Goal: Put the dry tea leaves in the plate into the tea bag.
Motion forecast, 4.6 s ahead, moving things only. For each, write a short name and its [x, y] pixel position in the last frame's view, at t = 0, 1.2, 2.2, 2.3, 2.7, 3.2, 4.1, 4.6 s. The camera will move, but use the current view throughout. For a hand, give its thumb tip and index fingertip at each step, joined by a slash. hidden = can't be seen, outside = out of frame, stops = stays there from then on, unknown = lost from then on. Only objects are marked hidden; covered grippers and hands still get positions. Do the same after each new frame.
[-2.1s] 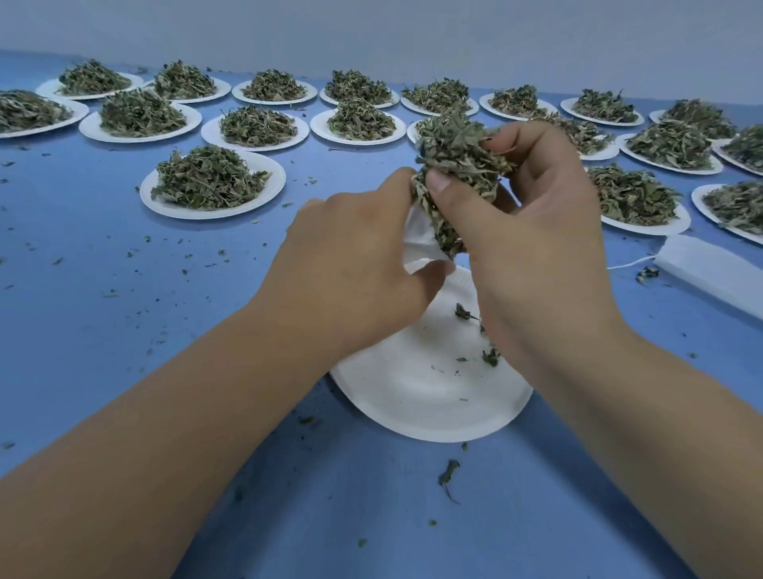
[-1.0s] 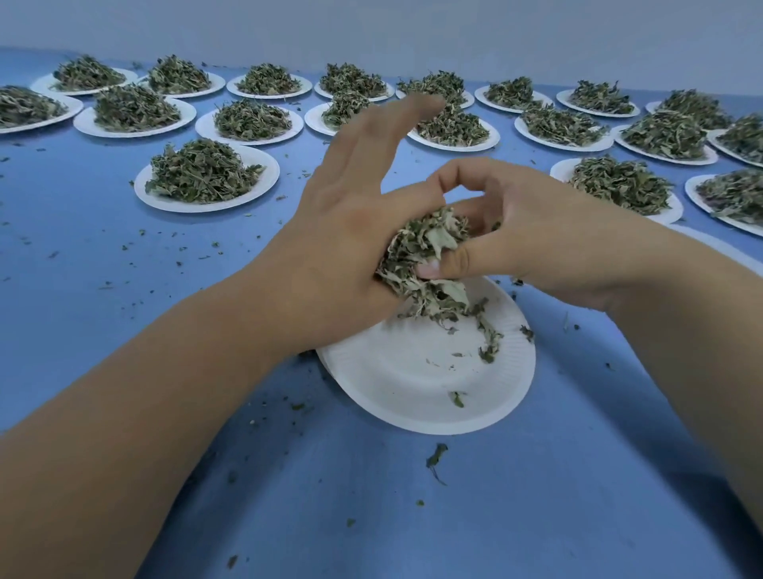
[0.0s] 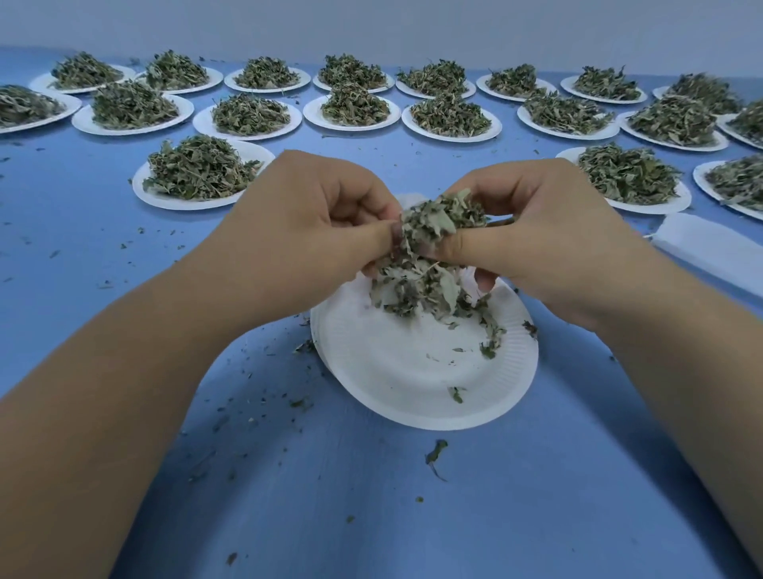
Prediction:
white tea bag: [409, 205] [405, 211] [421, 215] [420, 215] [420, 230] [412, 224] [409, 227] [405, 223]
handful of dry tea leaves: [432, 239] [413, 265] [412, 260] [413, 262] [425, 309] stops
left hand: [390, 232]/[399, 236] [390, 234]/[389, 251] [394, 236]/[394, 227] [400, 231]/[400, 213] [400, 235]/[404, 212] [390, 240]/[406, 214] [456, 294]/[429, 160] [429, 261]/[435, 167]
right hand: [417, 248]/[428, 237] [427, 251]/[424, 246] [422, 231]/[404, 204] [429, 236]/[409, 209] [427, 244]/[418, 224] [423, 224]/[422, 203] [440, 196]/[428, 196] [435, 210]/[425, 207]

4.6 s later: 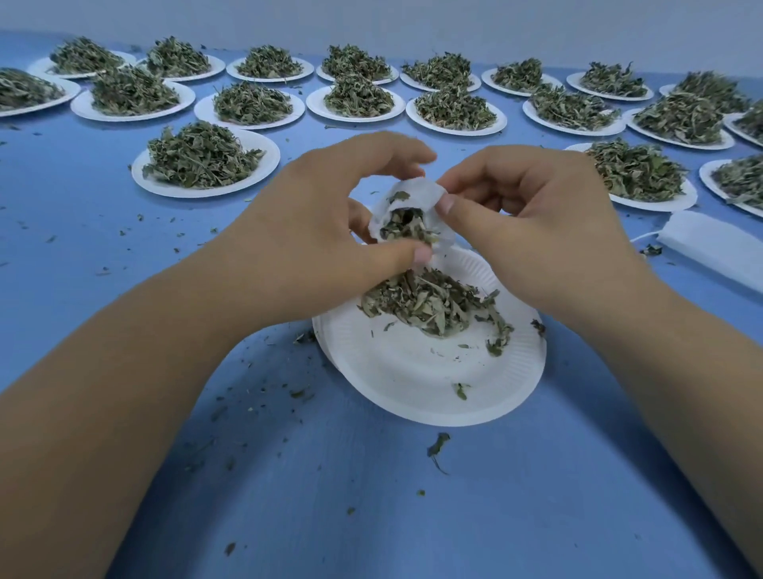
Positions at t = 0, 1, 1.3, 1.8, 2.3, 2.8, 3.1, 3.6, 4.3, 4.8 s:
white tea bag: [410, 212] [408, 227] [419, 222] [422, 221] [424, 215] [417, 217] [419, 231] [414, 222] [416, 208] [420, 208]
left hand: [434, 251]/[442, 155] [417, 242]/[427, 181] [394, 209]/[401, 187] [382, 224]/[425, 177] [394, 214]/[403, 172] [362, 184]/[400, 154] [406, 220]/[447, 181] [394, 201]/[420, 174] [403, 194]/[417, 185] [401, 214]/[439, 181]
right hand: [440, 200]/[431, 197] [434, 216]/[428, 215] [440, 204]/[435, 203] [443, 201]/[436, 199] [446, 202]/[437, 197] [449, 200]/[441, 199] [444, 200]/[436, 195] [451, 194]/[460, 181] [422, 227]/[441, 219] [421, 207]/[436, 200]

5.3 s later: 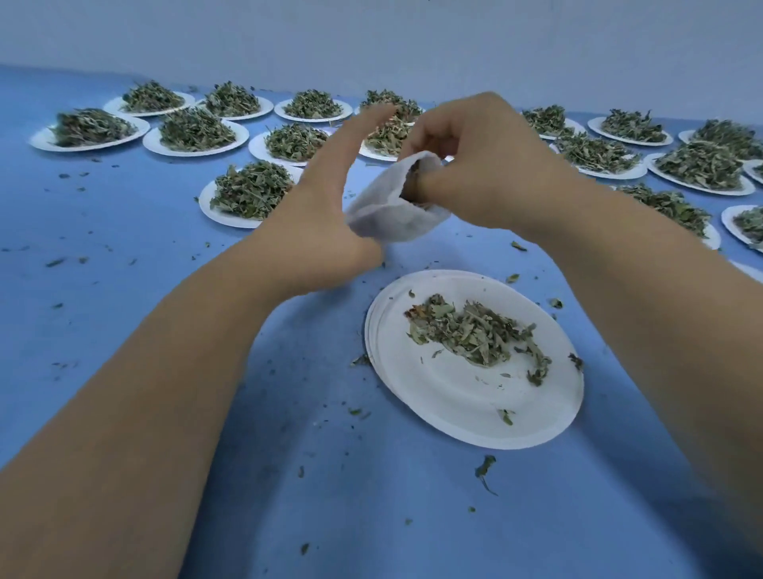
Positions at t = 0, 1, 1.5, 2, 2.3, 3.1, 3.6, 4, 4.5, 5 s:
white tea bag: [393, 203] [360, 177] [362, 183] [370, 191] [377, 190] [427, 227] [430, 232] [428, 233] [431, 235] [426, 221]
handful of dry tea leaves: [473, 331] [473, 331] [473, 331] [473, 331] [473, 331] [449, 339] [479, 359] [505, 387] [498, 273] [491, 169]
left hand: [374, 239]/[401, 112] [380, 223]/[363, 183] [382, 225]/[365, 198] [397, 234]/[379, 214] [400, 223]/[388, 214] [417, 252]/[393, 252] [426, 258]/[396, 252] [427, 256]/[398, 250] [429, 257]/[397, 253] [431, 242]/[395, 239]
right hand: [405, 177]/[403, 173] [353, 184]/[375, 193] [370, 157]/[407, 188] [340, 187]/[431, 205] [347, 208]/[412, 230] [421, 369]/[410, 327] [451, 377]/[434, 333] [453, 372]/[491, 391] [513, 215]/[543, 285] [540, 95]/[510, 128]

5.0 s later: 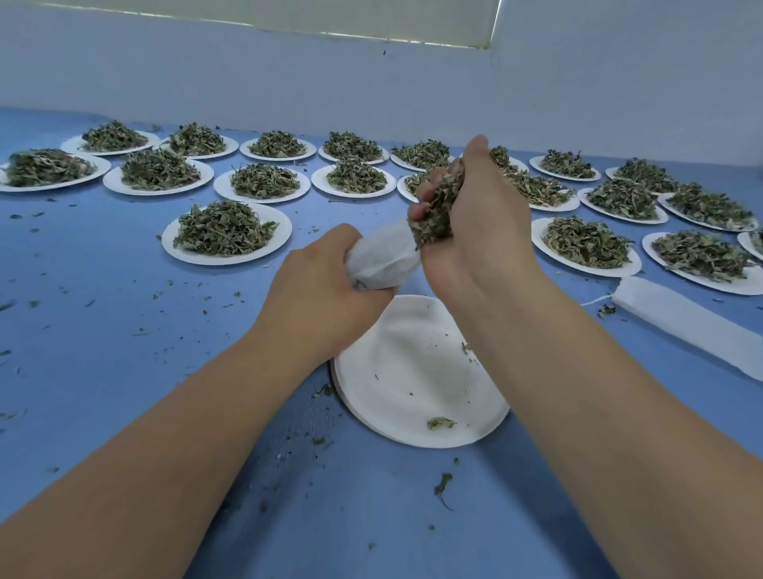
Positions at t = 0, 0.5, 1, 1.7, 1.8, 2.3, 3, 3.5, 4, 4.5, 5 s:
white tea bag: [383, 255] [385, 249] [382, 244] [380, 243] [374, 236] [364, 239] [376, 247] [365, 253] [363, 242] [360, 247] [364, 250]
handful of dry tea leaves: [439, 208] [423, 209] [415, 214] [403, 222] [394, 214] [379, 216] [382, 229] hidden hidden hidden hidden
left hand: [388, 274]/[354, 272] [399, 261]/[356, 273] [401, 259]/[364, 270] [402, 255]/[375, 260] [396, 253]/[375, 250] [400, 257]/[376, 249] [390, 259]/[395, 219] [392, 261]/[391, 259] [388, 250]/[385, 236] [390, 256]/[390, 231] [390, 268]/[395, 233]
right hand: [473, 147]/[449, 175] [446, 165]/[421, 166] [415, 197]/[419, 158] [409, 172]/[360, 156] [429, 179]/[383, 162] [401, 231]/[384, 211] [397, 235]/[392, 225] [413, 272]/[367, 266] [417, 259]/[373, 248] [399, 286]/[360, 287] [401, 287]/[366, 301]

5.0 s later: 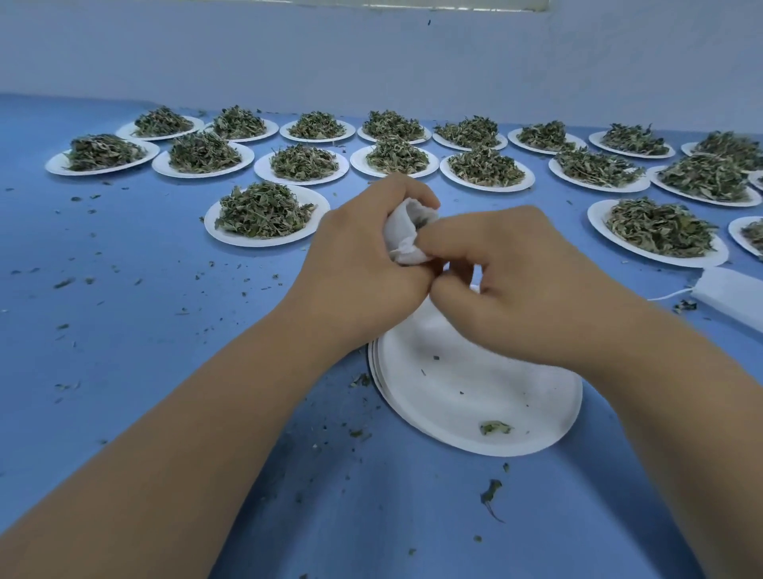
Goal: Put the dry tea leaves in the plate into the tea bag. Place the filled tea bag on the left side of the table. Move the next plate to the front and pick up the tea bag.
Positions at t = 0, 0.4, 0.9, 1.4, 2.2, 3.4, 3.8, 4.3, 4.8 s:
white tea bag: [407, 232] [335, 222] outside outside outside outside hidden hidden hidden
white tea bag: [731, 296] [731, 296] [731, 296] [731, 296] [731, 296] [731, 296] [731, 296] outside outside
white paper plate of tea leaves: [266, 216] [266, 216] [266, 216] [266, 216] [266, 216] [440, 294] [480, 340] [488, 360] [488, 360]
heap of dry tea leaves: [263, 210] [263, 210] [263, 210] [263, 210] [263, 210] [435, 287] [486, 336] [485, 354] [485, 354]
left hand: [435, 252]/[443, 211] [368, 196]/[351, 180] outside outside [110, 151]/[137, 163] [335, 236]/[362, 241] [432, 275]/[403, 240] [715, 273]/[678, 241] outside/[665, 59]
right hand: [449, 273]/[409, 287] [405, 204]/[388, 156] outside outside [175, 140]/[185, 130] [532, 257]/[510, 233] [609, 320]/[580, 289] [735, 308]/[742, 313] [751, 90]/outside

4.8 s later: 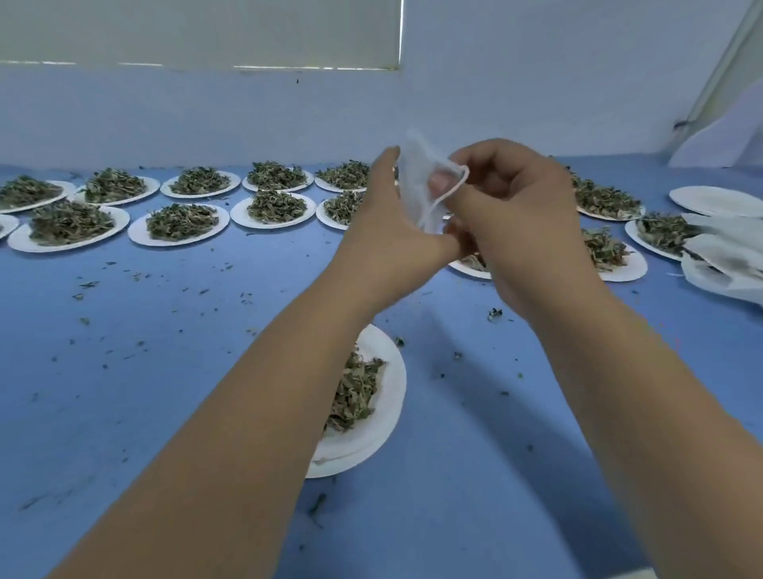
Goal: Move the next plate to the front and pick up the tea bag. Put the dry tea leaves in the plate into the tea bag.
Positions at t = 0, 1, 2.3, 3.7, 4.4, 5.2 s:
white tea bag: [423, 185] [255, 273] [211, 298] [206, 303] [258, 327] [289, 320]
heap of dry tea leaves: [352, 390] [352, 390] [352, 390] [352, 390] [339, 375] [337, 350]
left hand: [475, 230]/[412, 148] [250, 301]/[232, 231] [244, 355]/[253, 263] [215, 328]/[200, 309] [234, 357]/[247, 321] [271, 338]/[267, 322]
right hand: [439, 181]/[442, 172] [270, 253]/[267, 256] [220, 288]/[194, 252] [202, 282]/[150, 234] [302, 401]/[284, 370] [293, 333]/[276, 308]

